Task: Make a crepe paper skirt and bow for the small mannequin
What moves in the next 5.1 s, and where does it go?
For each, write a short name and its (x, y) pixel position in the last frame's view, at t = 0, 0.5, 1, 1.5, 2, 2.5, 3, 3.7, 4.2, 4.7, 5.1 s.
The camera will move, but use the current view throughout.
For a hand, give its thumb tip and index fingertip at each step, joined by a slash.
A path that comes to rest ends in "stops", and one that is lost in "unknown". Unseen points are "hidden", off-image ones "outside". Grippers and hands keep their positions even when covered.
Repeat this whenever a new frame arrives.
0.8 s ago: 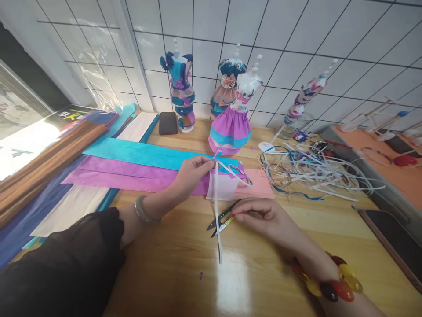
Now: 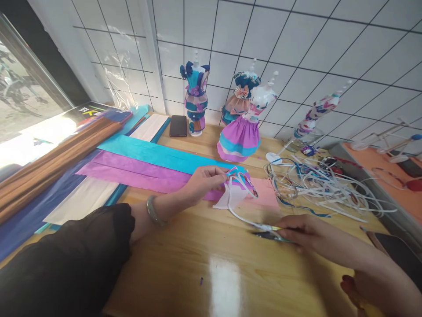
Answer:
small pleated crepe paper bow: (232, 173) (241, 193) (244, 208) (244, 212) (244, 211) (241, 199) (238, 193) (238, 187) (238, 187) (242, 193) (243, 196)
thin roll of double-sided tape: (249, 184) (248, 192) (246, 197) (246, 197) (247, 197) (246, 196) (245, 195) (268, 197) (291, 198) (308, 219) (308, 219)
yellow and black thread snips: (272, 233) (285, 200) (258, 214) (256, 217) (254, 217) (254, 212) (258, 203) (301, 188) (308, 204) (274, 226) (257, 237)
small white paper piece: (230, 197) (228, 218) (225, 222) stops
small purple paper scrap: hidden (230, 206) (229, 220) (229, 223) (228, 223) (228, 215) (229, 211) (234, 228) stops
white tape backing strip: (244, 220) (265, 210) hidden hidden hidden hidden hidden hidden hidden hidden hidden
left hand: (229, 177)/(226, 181) (240, 197)/(234, 199) (240, 211)/(237, 212) (238, 216)/(235, 217) (239, 215)/(235, 215) (239, 200)/(234, 203) (239, 194)/(233, 198) (236, 189)/(230, 195) (236, 190)/(231, 196) (242, 196)/(235, 202) (241, 200)/(236, 206)
right hand: (279, 237)/(284, 249) (290, 200)/(292, 214) (262, 219)/(247, 216) (260, 223)/(258, 232) (258, 223)/(248, 225) (259, 218)/(249, 213) (247, 209)/(251, 206) (281, 196)/(284, 192) (303, 209)/(307, 211) (277, 236)/(278, 233) (257, 211)/(254, 208)

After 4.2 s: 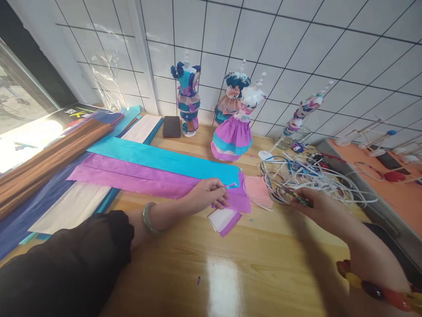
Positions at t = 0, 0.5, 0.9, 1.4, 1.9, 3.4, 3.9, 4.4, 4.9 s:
small pleated crepe paper bow: (232, 186) (235, 191) (237, 194) (238, 205) (235, 203) (233, 209) (234, 204) (234, 207) (234, 203)
thin roll of double-sided tape: (282, 194) (295, 213) stops
yellow and black thread snips: (298, 198) (267, 221) (250, 234) stops
left hand: (230, 189)/(225, 195) (236, 194)/(229, 200) (235, 198)/(231, 204) (232, 210)/(234, 211) (236, 207)/(236, 205) (236, 208)/(239, 197) (237, 203)/(234, 202) stops
right hand: (293, 203)/(297, 205) (270, 230)/(271, 228) (250, 208)/(248, 205) (243, 208)/(240, 198) (240, 204)/(237, 202) (238, 205)/(238, 208) (240, 202)/(240, 207) (238, 204)/(239, 208) (238, 203)/(239, 204)

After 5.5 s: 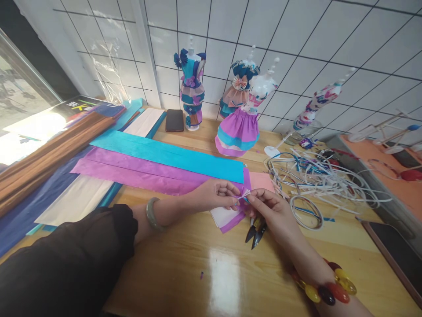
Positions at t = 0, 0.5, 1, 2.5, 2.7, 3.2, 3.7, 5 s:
left hand: (242, 204)/(240, 197) (240, 200)/(239, 194) (242, 201)/(240, 197) (242, 204)/(239, 199) (241, 205)/(240, 200) (241, 205)/(245, 193) (238, 191)/(234, 189) (241, 204)/(244, 187)
right hand: (248, 197)/(248, 200) (240, 202)/(239, 200) (247, 200)/(247, 209) (246, 200)/(249, 208) (249, 199)/(250, 206) (247, 200)/(246, 205) (250, 194)/(244, 200) (244, 197)/(243, 203)

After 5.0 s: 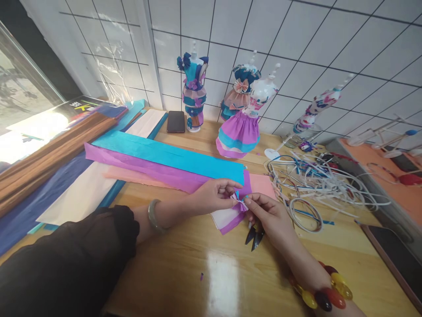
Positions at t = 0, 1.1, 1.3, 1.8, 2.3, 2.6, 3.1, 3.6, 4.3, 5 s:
small pleated crepe paper bow: (239, 201) (240, 196) (239, 196) (236, 197) (237, 195) (237, 195) (236, 196) (235, 196) (241, 191) (240, 197)
left hand: (241, 206)/(244, 189) (242, 203)/(241, 183) (241, 202)/(241, 182) (240, 204)/(241, 182) (239, 199)/(240, 180) (240, 198)/(239, 180) (240, 200)/(240, 181) (242, 202)/(240, 182) (238, 191)/(234, 173) (242, 202)/(241, 181)
right hand: (244, 199)/(243, 205) (241, 203)/(240, 200) (244, 201)/(242, 203) (242, 201)/(240, 207) (241, 202)/(242, 208) (243, 201)/(241, 203) (239, 203)/(238, 207) (236, 204)/(236, 207) (244, 198)/(243, 208) (243, 200)/(241, 203)

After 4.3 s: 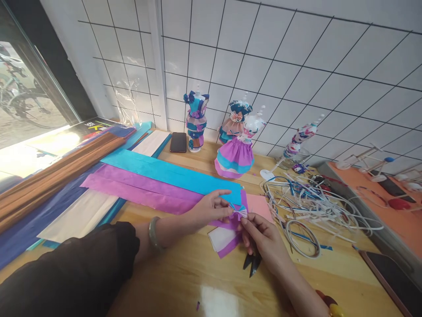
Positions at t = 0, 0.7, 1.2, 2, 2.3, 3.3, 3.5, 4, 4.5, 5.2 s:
small pleated crepe paper bow: (239, 211) (237, 217) (238, 217) (236, 213) (236, 214) (237, 219) (238, 217) (235, 220) (235, 218) (237, 216)
left hand: (235, 211)/(232, 193) (239, 223)/(238, 201) (239, 218)/(237, 198) (238, 219)/(236, 196) (237, 221)/(237, 196) (237, 218)/(234, 197) (235, 211)/(232, 191) (237, 226)/(237, 198) (237, 219)/(233, 194) (236, 211)/(232, 191)
right hand: (241, 218)/(240, 228) (240, 221)/(238, 223) (241, 220)/(240, 220) (239, 220)/(238, 218) (238, 221)/(236, 217) (234, 224)/(234, 208) (235, 223)/(236, 208) (233, 225)/(234, 209) (242, 220)/(237, 206) (242, 218)/(239, 220)

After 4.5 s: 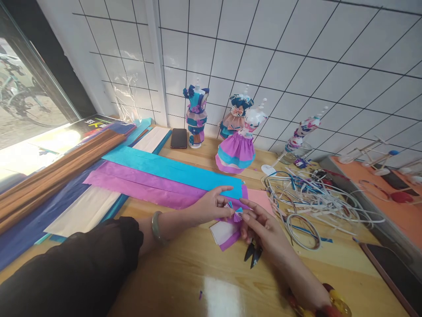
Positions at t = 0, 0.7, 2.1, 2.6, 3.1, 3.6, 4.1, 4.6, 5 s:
small pleated crepe paper bow: (236, 212) (238, 211) (239, 211) (241, 206) (239, 209) (240, 205) (235, 176) (229, 171) (228, 170)
left hand: (237, 213)/(234, 189) (236, 205)/(232, 186) (240, 214)/(237, 192) (240, 207)/(235, 188) (231, 175)/(228, 172) (231, 173)/(230, 171) (231, 173)/(230, 172) (230, 172)/(230, 171) (230, 177)/(230, 174)
right hand: (243, 214)/(238, 201) (243, 212)/(240, 214) (245, 208)/(238, 214) (241, 212)/(240, 218) (241, 213)/(239, 215) (243, 211)/(239, 212) (238, 183)/(235, 181) (232, 173)/(230, 171) (233, 171)/(231, 171)

